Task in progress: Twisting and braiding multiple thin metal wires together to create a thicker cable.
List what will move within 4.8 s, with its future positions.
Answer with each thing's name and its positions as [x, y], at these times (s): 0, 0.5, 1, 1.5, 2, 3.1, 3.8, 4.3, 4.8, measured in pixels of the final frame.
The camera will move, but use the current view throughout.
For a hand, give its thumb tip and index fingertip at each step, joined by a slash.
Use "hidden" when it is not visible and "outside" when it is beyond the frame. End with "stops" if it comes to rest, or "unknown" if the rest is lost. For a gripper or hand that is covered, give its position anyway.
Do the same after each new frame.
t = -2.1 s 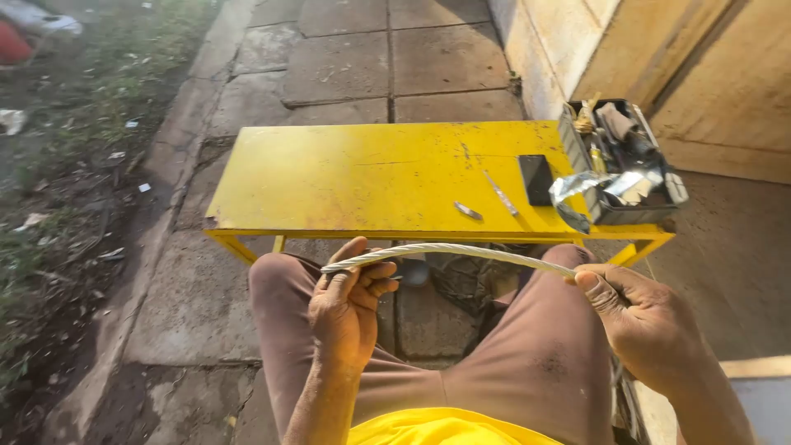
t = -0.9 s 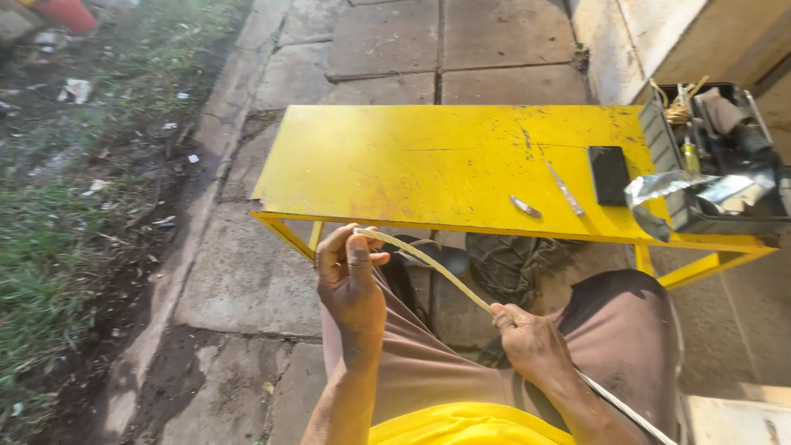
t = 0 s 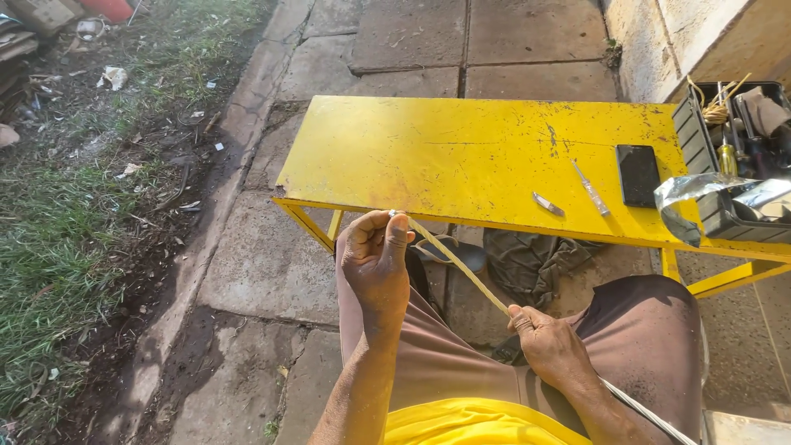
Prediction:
thick twisted metal cable: [497, 303] [505, 298] [516, 282] [519, 284] [509, 296] [508, 357] [574, 249] [515, 174] [492, 259]
left hand: [401, 217]/[401, 218] [394, 219]/[393, 214] [384, 219]/[394, 217] [386, 229]/[399, 228] [371, 231]/[382, 224] [375, 225]/[397, 231] [384, 240]/[386, 236] [335, 236]/[328, 225] [333, 244]/[336, 240]
right hand: [515, 305]/[509, 333] [519, 303]/[514, 319] [533, 296]/[532, 302] [534, 295]/[536, 304] [523, 302]/[523, 314] [539, 386]/[540, 389] [635, 277]/[629, 267] [565, 187]/[561, 171] [508, 256]/[518, 284]

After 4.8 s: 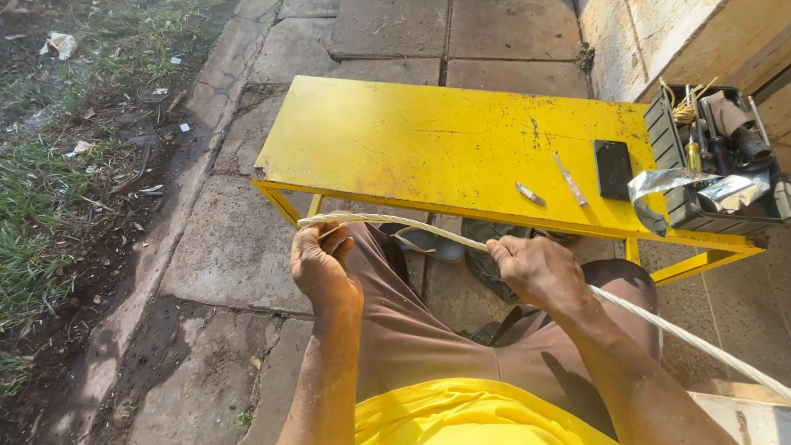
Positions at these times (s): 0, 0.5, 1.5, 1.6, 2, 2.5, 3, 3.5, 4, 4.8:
thick twisted metal cable: [480, 246] [475, 346] [496, 204] [492, 198] [504, 253] [531, 182] [507, 183] [500, 263] [495, 160] [443, 174]
thin wavy wire strand: hidden hidden [284, 236] [304, 228] [293, 183] [364, 138] [363, 126] [441, 85] [312, 189] [274, 206]
left hand: [318, 229]/[322, 225] [367, 200]/[375, 198] [285, 224]/[277, 218] [298, 218]/[314, 204] [347, 173]/[349, 174] [363, 150]/[375, 137] [418, 154]/[398, 120] [435, 140]/[439, 138] [428, 157]/[428, 143] [437, 186]/[434, 144]
right hand: [495, 243]/[504, 271] [464, 345]/[480, 372] [603, 296]/[581, 295] [595, 297]/[583, 296] [576, 303]/[589, 301] [641, 301]/[617, 327] [598, 278]/[575, 320] [547, 315]/[559, 328] [595, 238]/[600, 247] [570, 227]/[564, 250]

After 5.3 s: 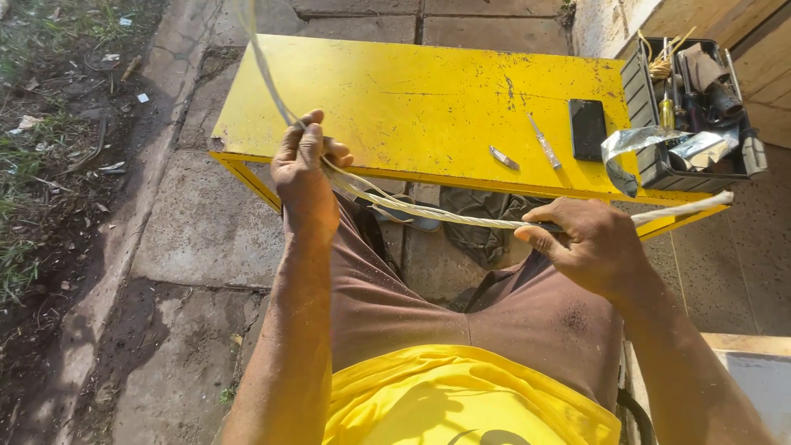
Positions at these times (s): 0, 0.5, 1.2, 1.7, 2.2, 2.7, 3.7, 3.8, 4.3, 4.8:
thick twisted metal cable: [402, 206] [391, 149] [346, 151] [339, 118] [334, 180] [318, 177] [339, 202] [339, 200] [370, 46] [467, 104]
thin wavy wire strand: [340, 173] [266, 83] [239, 91] [198, 53] [297, 96] [273, 110] [452, 145] stops
left hand: [311, 131]/[316, 116] [329, 115]/[333, 81] [309, 110]/[308, 97] [281, 84]/[299, 66] [323, 125]/[321, 100] [261, 116]/[259, 92] [294, 145]/[296, 136] [298, 144]/[297, 134] [426, 180]/[424, 136] [238, 159]/[256, 135]
right hand: [524, 231]/[525, 219] [523, 203]/[516, 189] [509, 208]/[506, 229] [487, 220]/[492, 234] [445, 262]/[450, 282] [476, 229]/[460, 231] [498, 210]/[493, 212] [513, 196]/[491, 212] [492, 222]/[481, 210] [618, 257]/[585, 264]

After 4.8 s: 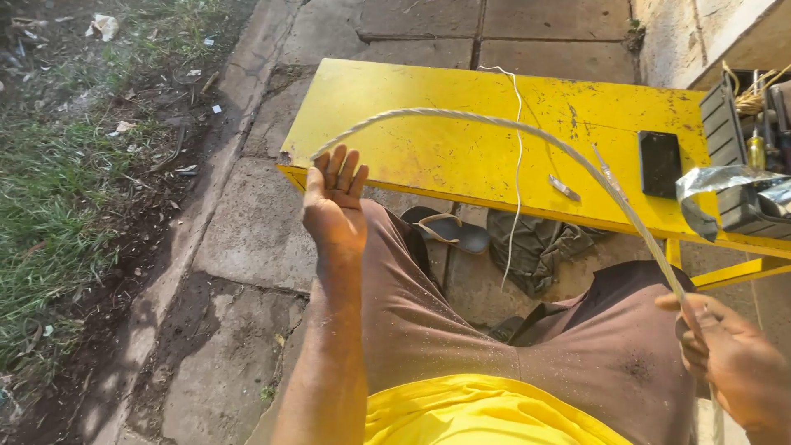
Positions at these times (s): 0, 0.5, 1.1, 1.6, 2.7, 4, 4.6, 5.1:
thick twisted metal cable: [531, 130] [539, 195] [532, 216] [440, 353] [571, 140] [492, 300] [455, 373] [528, 167]
left hand: [309, 174]/[327, 152] [365, 161]/[365, 138] [346, 157]/[349, 145] [320, 125]/[325, 130] [330, 155]/[340, 145] [286, 117]/[314, 156] [308, 146]/[323, 138] [289, 158]/[260, 170]
right hand: [694, 301]/[653, 305] [668, 339]/[655, 347] [654, 343]/[649, 363] [649, 424]/[652, 432] [711, 323]/[686, 350] [622, 374]/[638, 396] [628, 426]/[631, 430] [638, 296]/[617, 327]

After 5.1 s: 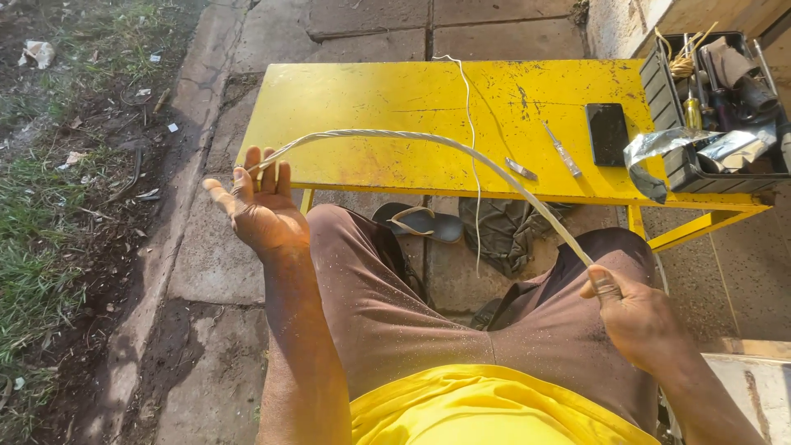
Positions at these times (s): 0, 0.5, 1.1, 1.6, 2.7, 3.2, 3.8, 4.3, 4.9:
thick twisted metal cable: [476, 155] [433, 222] [451, 225] [425, 177] [430, 201] [399, 191] [367, 182] [364, 187] [318, 190]
thin wavy wire strand: hidden [224, 144] [217, 119] [212, 99] [314, 150] [304, 92] [240, 128] [348, 157] [290, 166]
left hand: [234, 175]/[208, 190] [243, 140]/[156, 133] [291, 163]/[277, 153] [349, 134]/[336, 107] [353, 167]/[358, 142] [356, 148]/[355, 118] [358, 164]/[312, 114] [360, 171]/[316, 125] [366, 163]/[337, 179]
right hand: [595, 267]/[582, 298] [543, 300]/[562, 313] [585, 291]/[572, 294] [536, 245]/[554, 257] [548, 232]/[568, 252] [503, 226]/[540, 248] [489, 206]/[486, 248] [508, 197]/[501, 225] [491, 200]/[476, 208]

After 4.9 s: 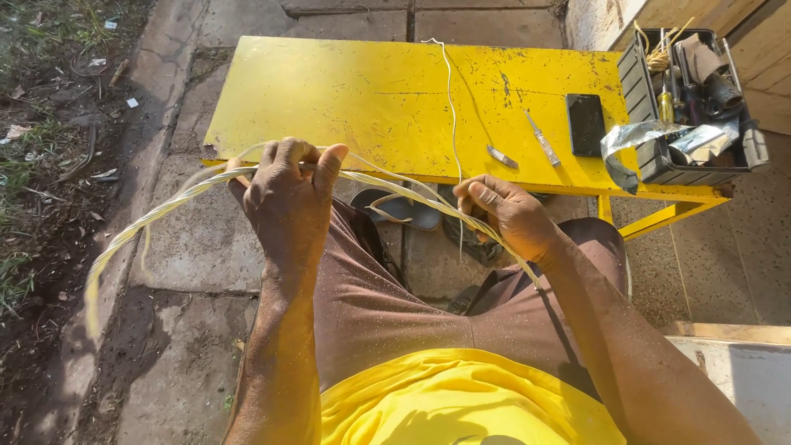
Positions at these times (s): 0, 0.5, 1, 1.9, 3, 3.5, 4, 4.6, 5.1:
thick twisted metal cable: [297, 172] [273, 180] [282, 213] [292, 210] [201, 182] [315, 165] [303, 164] [316, 134] [309, 141]
thin wavy wire strand: [266, 145] [242, 134] [239, 209] [314, 231] [497, 76] [461, 145] stops
dark blue flip-flop: hidden hidden hidden hidden hidden hidden [401, 329] [397, 341] [387, 356]
left hand: [348, 144]/[317, 160] [325, 145]/[305, 164] [215, 181]/[124, 145] [220, 140]/[216, 122] [188, 173]/[150, 159] [307, 150]/[316, 132] [306, 135]/[317, 124] [320, 127]/[328, 111] [320, 142]/[325, 124]
right hand: [475, 187]/[459, 195] [461, 221]/[453, 224] [455, 254]/[443, 250] [436, 272]/[443, 291] [524, 176]/[508, 189] [511, 179]/[508, 186] [475, 327]/[479, 336] [426, 352]/[428, 346] [426, 368]/[428, 372]

